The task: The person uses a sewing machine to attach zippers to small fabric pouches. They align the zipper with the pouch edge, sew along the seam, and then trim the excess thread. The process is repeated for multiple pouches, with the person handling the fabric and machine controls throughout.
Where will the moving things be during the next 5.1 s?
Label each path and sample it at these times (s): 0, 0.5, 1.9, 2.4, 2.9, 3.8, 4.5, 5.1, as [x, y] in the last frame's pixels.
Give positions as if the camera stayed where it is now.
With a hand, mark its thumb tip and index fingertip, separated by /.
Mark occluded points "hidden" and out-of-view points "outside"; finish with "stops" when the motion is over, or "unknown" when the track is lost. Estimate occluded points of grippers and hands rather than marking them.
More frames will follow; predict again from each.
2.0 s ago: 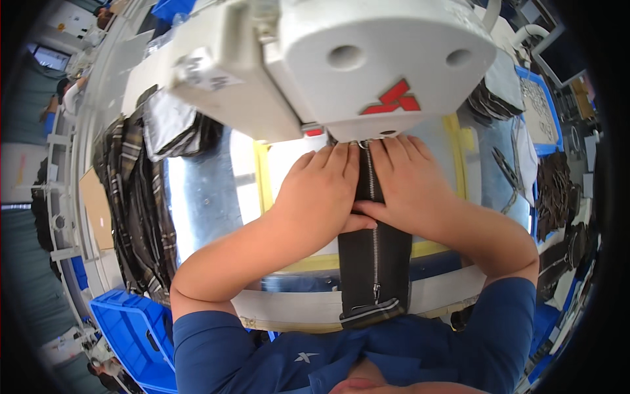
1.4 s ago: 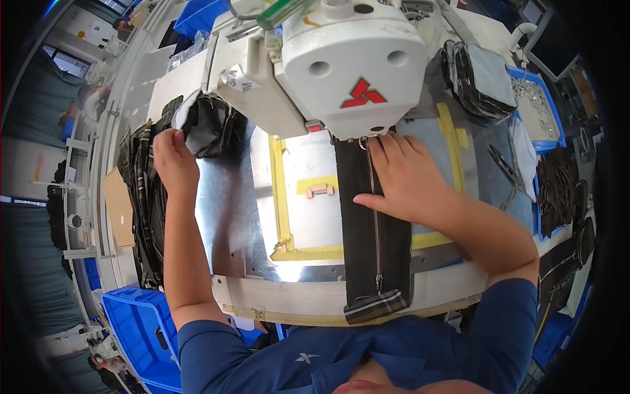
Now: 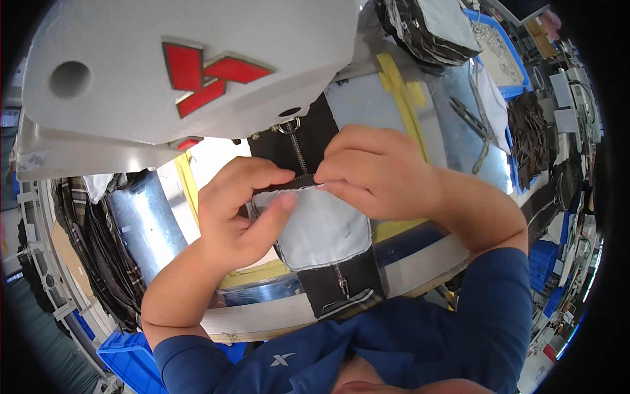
white-backed square fabric piece: [320, 225] [320, 228] [317, 227] [305, 190] [304, 168] [304, 173] [303, 168] [304, 165]
left hand: [286, 194]/[288, 177] [292, 198]/[292, 181] [291, 186]/[290, 180] [263, 139]/[254, 139] [253, 136]/[246, 119] stops
right hand: [328, 184]/[322, 177] [329, 189]/[324, 182] [317, 178]/[317, 174] [303, 124]/[308, 120] [303, 110]/[312, 109] [302, 106]/[307, 104] [306, 100]/[314, 98] [303, 101]/[314, 97]

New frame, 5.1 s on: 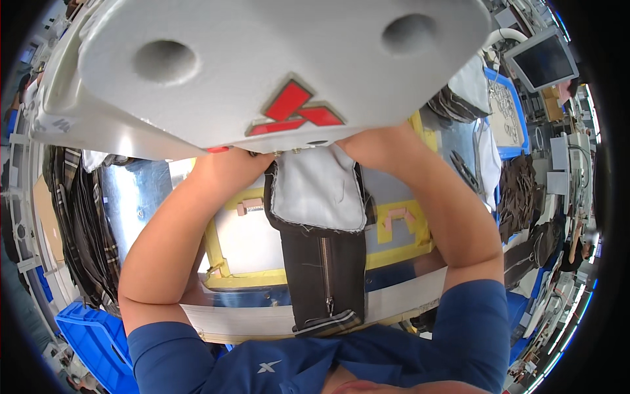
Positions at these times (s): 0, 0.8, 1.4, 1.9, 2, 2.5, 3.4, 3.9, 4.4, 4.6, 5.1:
black zipper panel with plaid lining: [323, 251] [323, 251] [326, 253] [320, 257] [321, 256] [318, 257] [326, 254] [331, 252] [354, 272] [285, 295] [283, 382]
white-backed square fabric piece: [317, 187] [316, 191] [327, 192] [319, 193] [320, 192] [316, 186] [329, 183] [329, 176] [350, 165] [133, 196] [148, 334]
left hand: [268, 149]/[266, 130] [274, 194]/[254, 171] [284, 229]/[323, 172] [281, 224]/[309, 174] [285, 216]/[307, 174] [289, 226]/[310, 189] [305, 233]/[330, 193] [313, 228]/[325, 200] [319, 207]/[320, 196] [81, 203]/[90, 193] [295, 357]/[305, 326]
right hand: [324, 126]/[334, 123] [333, 130]/[335, 125] [326, 127]/[340, 124] [324, 133]/[331, 137] [331, 135]/[336, 140] [335, 133]/[321, 121] [343, 129]/[341, 116] [345, 130]/[347, 124] [373, 142]/[372, 139] [346, 271]/[350, 237] [335, 378]/[346, 351]

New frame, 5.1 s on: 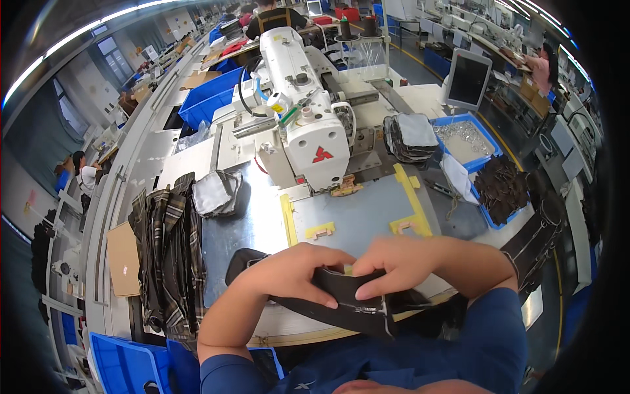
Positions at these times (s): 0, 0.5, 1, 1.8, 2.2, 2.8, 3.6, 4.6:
black zipper panel with plaid lining: [325, 295] [319, 185] [315, 204] [351, 231] [359, 218] [365, 213] [357, 215] [344, 217]
white-backed square fabric piece: [244, 266] [348, 295] [357, 313] [363, 294] [368, 278] [372, 279] [373, 280] [367, 276]
left hand: [335, 296]/[339, 269] [279, 172]/[283, 128] [297, 167]/[293, 146] [350, 219]/[348, 207] [350, 237]/[348, 225] [352, 247]/[359, 234] [340, 257]/[354, 250] [330, 252]/[345, 249]
right hand: [361, 295]/[369, 289] [357, 294]/[338, 266] [356, 303]/[338, 292] [355, 187]/[348, 180] [372, 232]/[354, 196] [364, 232]/[353, 198] [359, 235]/[349, 212] [361, 230]/[353, 178]

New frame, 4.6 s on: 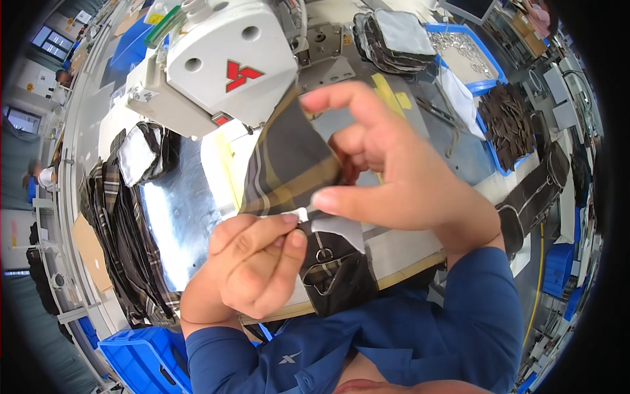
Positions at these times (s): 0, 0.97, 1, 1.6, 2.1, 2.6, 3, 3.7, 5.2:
black zipper panel with plaid lining: [293, 182] [285, 207] [282, 205] [292, 229] [295, 222] [307, 225] [302, 204] [308, 238] [317, 201]
white-backed square fabric piece: [340, 284] [332, 289] [332, 289] [328, 294] [326, 295] [325, 296] [327, 293] [327, 291] [349, 298]
left hand: [282, 233]/[301, 239] [299, 250]/[300, 253] [296, 247]/[294, 247] [279, 285]/[260, 252] [277, 265]/[277, 248] [289, 252]/[289, 253] [296, 247]/[293, 237] [314, 219]/[309, 201] [300, 131]/[295, 125]
right hand: [325, 208]/[304, 111] [334, 232]/[317, 221] [337, 236]/[320, 224] [339, 257]/[331, 241] [344, 260]/[335, 245] [346, 267]/[336, 250] [337, 246]/[327, 240] [327, 212]/[323, 196] [309, 134]/[315, 137]

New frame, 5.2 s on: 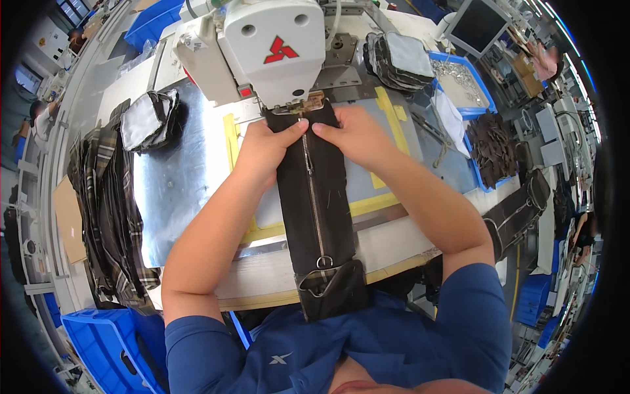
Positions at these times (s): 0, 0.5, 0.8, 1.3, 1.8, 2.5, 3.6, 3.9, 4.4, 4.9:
black zipper panel with plaid lining: [312, 192] [330, 196] [332, 195] [332, 191] [334, 192] [333, 196] [332, 183] [338, 186] [338, 184] [333, 183]
white-backed square fabric piece: [333, 291] [345, 285] [349, 274] [351, 252] [352, 246] [359, 256] [349, 261] [345, 256] stops
small dark fabric tab: hidden hidden hidden hidden hidden hidden [352, 108] [324, 125] [315, 132] [318, 129]
left hand: [308, 123]/[302, 119] [327, 186]/[316, 133] [329, 185]/[315, 129] [329, 192]/[318, 134] [329, 193]/[318, 134] [320, 194]/[311, 134] [330, 191]/[323, 147] [334, 194]/[329, 158] [333, 194]/[328, 159] [327, 182]/[317, 139]
right hand: [314, 129]/[318, 133] [325, 130]/[342, 129] [327, 129]/[342, 129] [326, 167]/[328, 138] [326, 172]/[325, 137] [328, 163]/[329, 139] [365, 108]/[364, 103] [335, 135]/[325, 125] [331, 139]/[325, 132] [333, 139]/[326, 132]

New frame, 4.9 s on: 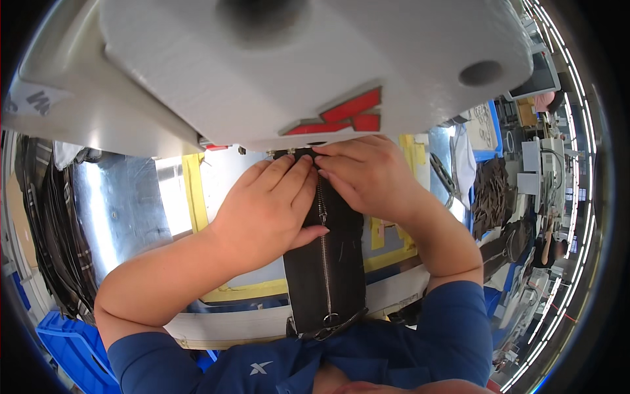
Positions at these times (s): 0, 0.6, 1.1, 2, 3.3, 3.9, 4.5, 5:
black zipper panel with plaid lining: [325, 238] [322, 243] [301, 246] [301, 246] [301, 239] [323, 237] [323, 239] [316, 242]
white-backed square fabric piece: [333, 328] [328, 331] [308, 330] [307, 328] [306, 324] [321, 326] [319, 329] [327, 331]
small dark fabric tab: [315, 158] [317, 157] [297, 153] [296, 154] [295, 151] hidden hidden hidden
left hand: [315, 230]/[312, 174] [312, 232]/[306, 170] [306, 230]/[287, 169] [302, 231]/[285, 170] [305, 224]/[285, 164] [323, 223]/[314, 168] [319, 223]/[309, 168] [306, 227]/[306, 179]
right hand: [332, 175]/[326, 164] [336, 183]/[334, 173] [315, 175]/[309, 162] [313, 172]/[311, 166] [316, 178]/[305, 158] [474, 105]/[475, 96] [458, 113]/[461, 99] [476, 105]/[477, 105]

